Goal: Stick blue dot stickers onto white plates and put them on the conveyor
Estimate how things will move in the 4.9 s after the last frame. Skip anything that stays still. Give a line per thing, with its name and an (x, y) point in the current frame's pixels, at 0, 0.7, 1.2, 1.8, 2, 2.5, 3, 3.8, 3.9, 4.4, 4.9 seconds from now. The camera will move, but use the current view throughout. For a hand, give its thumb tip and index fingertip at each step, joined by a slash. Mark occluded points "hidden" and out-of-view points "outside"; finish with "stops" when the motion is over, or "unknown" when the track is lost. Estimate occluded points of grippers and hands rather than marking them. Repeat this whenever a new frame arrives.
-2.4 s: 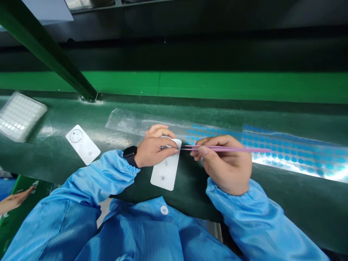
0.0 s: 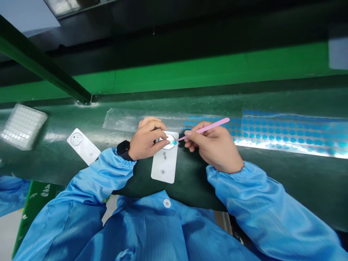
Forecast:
pink tweezers: (203, 130) (196, 129) (195, 128) (195, 128) (196, 128) (194, 129) (199, 129) (200, 129) (200, 130) (196, 142) (193, 146)
left hand: (169, 141)/(165, 141) (169, 149)/(168, 142) (168, 149)/(167, 142) (168, 149)/(168, 143) (169, 150)/(169, 144) stops
right hand: (182, 131)/(190, 136) (176, 132)/(183, 138) (174, 131)/(182, 137) (177, 132)/(181, 138) (177, 133)/(182, 138) (174, 133)/(182, 136) (178, 131)/(187, 135) (178, 132)/(187, 135) (178, 133)/(187, 137) (177, 141)/(181, 146) (177, 143)/(179, 149)

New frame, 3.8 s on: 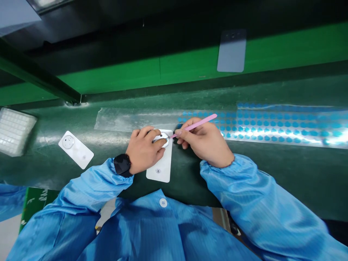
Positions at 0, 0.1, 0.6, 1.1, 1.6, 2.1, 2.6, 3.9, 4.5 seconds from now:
pink tweezers: (192, 126) (193, 127) (189, 140) (186, 144) (204, 121) (206, 119) (202, 121) (200, 99) (200, 98)
white plate: (160, 156) (160, 156) (158, 156) (158, 156) (159, 159) (135, 72) (62, 85) stops
white plate: (232, 51) (232, 51) (232, 51) (232, 51) (232, 51) (232, 51) (185, 36) (150, 151) (152, 152)
blue dot sticker: hidden hidden hidden hidden (165, 141) (137, 64) hidden hidden hidden
left hand: (162, 147)/(165, 141) (163, 147)/(165, 141) (164, 147)/(165, 143) (164, 146)/(165, 143) (161, 151)/(159, 137) (129, 67)/(128, 55) (188, 67)/(182, 60) (143, 139)/(142, 130) (148, 145)/(146, 141)
right hand: (170, 130)/(180, 133) (171, 131)/(180, 134) (171, 139)/(174, 144) (170, 141)/(173, 147) (183, 121)/(191, 125) (187, 119)/(189, 124) (187, 120)/(188, 125) (179, 108)/(187, 109) (179, 105)/(188, 108)

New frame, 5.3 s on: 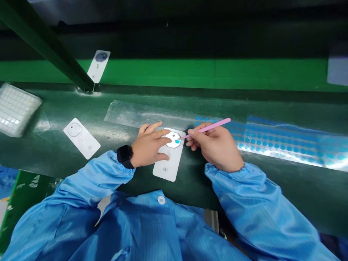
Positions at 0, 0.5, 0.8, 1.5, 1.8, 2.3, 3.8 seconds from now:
pink tweezers: (206, 129) (205, 127) (205, 128) (205, 128) (205, 128) (205, 128) (198, 140)
right hand: (185, 129)/(190, 136) (184, 127)/(189, 135) (183, 128)/(190, 135) (182, 129)/(189, 135) (183, 130)/(189, 135) (183, 129)/(189, 134) (184, 138)/(187, 144)

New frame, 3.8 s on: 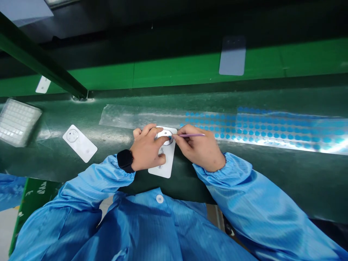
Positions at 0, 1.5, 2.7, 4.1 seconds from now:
pink tweezers: (188, 136) (215, 111) (216, 114) (203, 108)
white plate: (163, 152) (163, 142) (127, 72) (127, 72)
white plate: (233, 56) (233, 56) (184, 40) (156, 160)
blue dot sticker: (170, 138) (167, 125) hidden hidden
left hand: (162, 154)/(167, 140) (162, 141)/(163, 129) (179, 59)/(180, 48) (151, 143)/(151, 133)
right hand: (174, 136)/(178, 141) (195, 110)/(201, 114) (199, 111)/(198, 117) (184, 114)/(191, 116)

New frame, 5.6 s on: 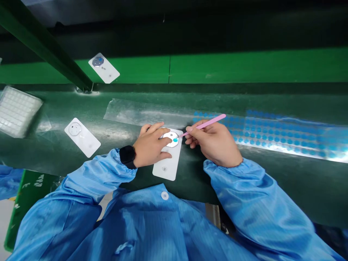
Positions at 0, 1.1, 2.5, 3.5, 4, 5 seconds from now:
pink tweezers: (203, 125) (202, 126) (200, 143) (217, 128) (222, 123) (214, 125)
white plate: (168, 154) (169, 154) (169, 155) (169, 155) (158, 79) (121, 58)
white plate: (83, 137) (83, 137) (83, 137) (83, 137) (83, 137) (97, 144)
left hand: (170, 156)/(170, 143) (170, 155)/(171, 143) (169, 155)/(173, 142) (169, 155)/(171, 138) (160, 88)/(163, 82) (108, 144)/(101, 126)
right hand: (182, 126)/(188, 134) (182, 128)/(186, 136) (182, 140)/(183, 145) (196, 125)/(200, 130) (211, 120)/(206, 123) (196, 125)/(201, 126)

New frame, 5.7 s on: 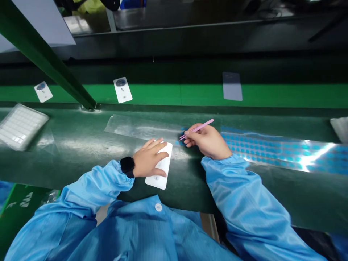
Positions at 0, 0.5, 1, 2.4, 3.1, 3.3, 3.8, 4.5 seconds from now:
pink tweezers: (196, 130) (197, 130) (190, 142) (189, 143) (191, 145) (190, 149) (185, 162) (182, 164)
blue dot sticker: hidden (177, 143) (168, 153) stops
left hand: (165, 178)/(166, 159) (162, 174)/(160, 160) (164, 174)/(161, 159) (164, 171)/(167, 157) stops
right hand: (178, 133)/(186, 135) (182, 131)/(188, 136) (173, 142)/(178, 149) (173, 144)/(177, 148) (173, 146)/(178, 150) (173, 150)/(177, 154) (173, 156)/(171, 160) (172, 157)/(169, 160)

